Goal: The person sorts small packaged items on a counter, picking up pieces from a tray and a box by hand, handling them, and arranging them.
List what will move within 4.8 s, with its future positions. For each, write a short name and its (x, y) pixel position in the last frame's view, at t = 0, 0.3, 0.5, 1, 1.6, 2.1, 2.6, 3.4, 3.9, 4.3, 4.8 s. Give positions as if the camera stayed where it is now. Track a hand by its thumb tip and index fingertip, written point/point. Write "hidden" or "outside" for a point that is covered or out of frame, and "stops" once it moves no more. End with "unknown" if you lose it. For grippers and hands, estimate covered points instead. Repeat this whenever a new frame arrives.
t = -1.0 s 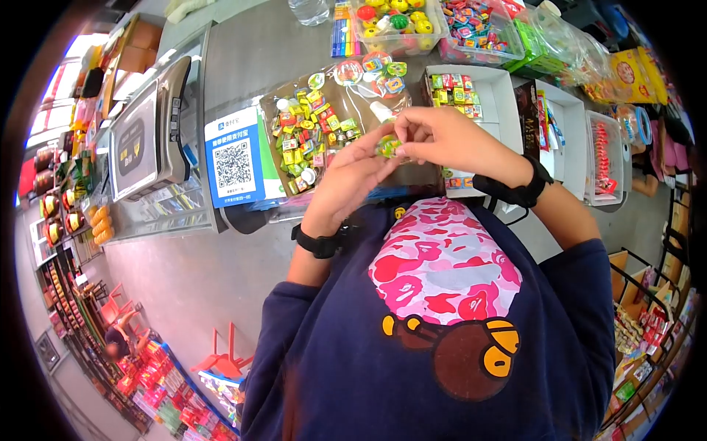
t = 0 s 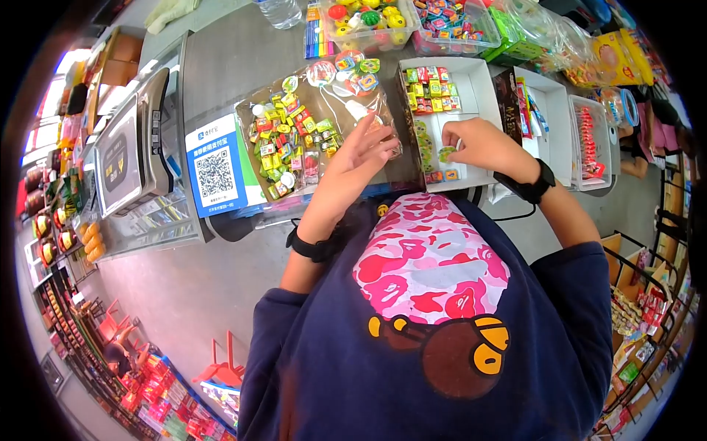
small yellow-green and black wrapped candy: hidden hidden (332, 142) (332, 142) (332, 142) (349, 138) (366, 134) (418, 152) (416, 150) (415, 138) (450, 91)
left hand: (386, 151)/(373, 113) (376, 157)/(364, 119) (372, 158)/(361, 121) (317, 150)/(305, 127) (340, 143)/(333, 122) (349, 141)/(344, 121) (365, 139)/(360, 124) (400, 140)/(418, 129) (410, 154)/(407, 113) (411, 148)/(390, 97) (406, 142)/(385, 97)
right hand: (449, 154)/(451, 140) (446, 157)/(440, 145) (448, 152)/(441, 141) (450, 147)/(443, 132) (441, 150)/(441, 138) (442, 150)/(439, 137) (432, 141)/(424, 121) (428, 159)/(410, 136) (427, 163)/(401, 131) (425, 150)/(418, 128) (446, 97)/(448, 79)

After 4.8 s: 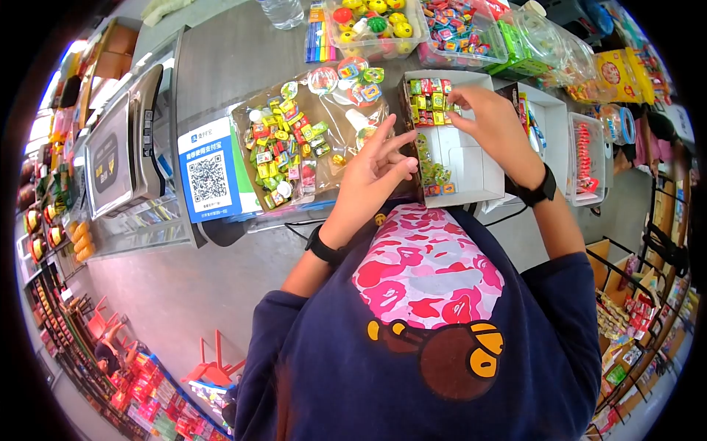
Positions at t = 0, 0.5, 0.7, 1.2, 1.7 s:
small yellow-green and black wrapped candy: (455, 108) (438, 103) (437, 103) (431, 105) (431, 104)
right hand: (451, 114)/(454, 96) (438, 109)/(435, 92) stops

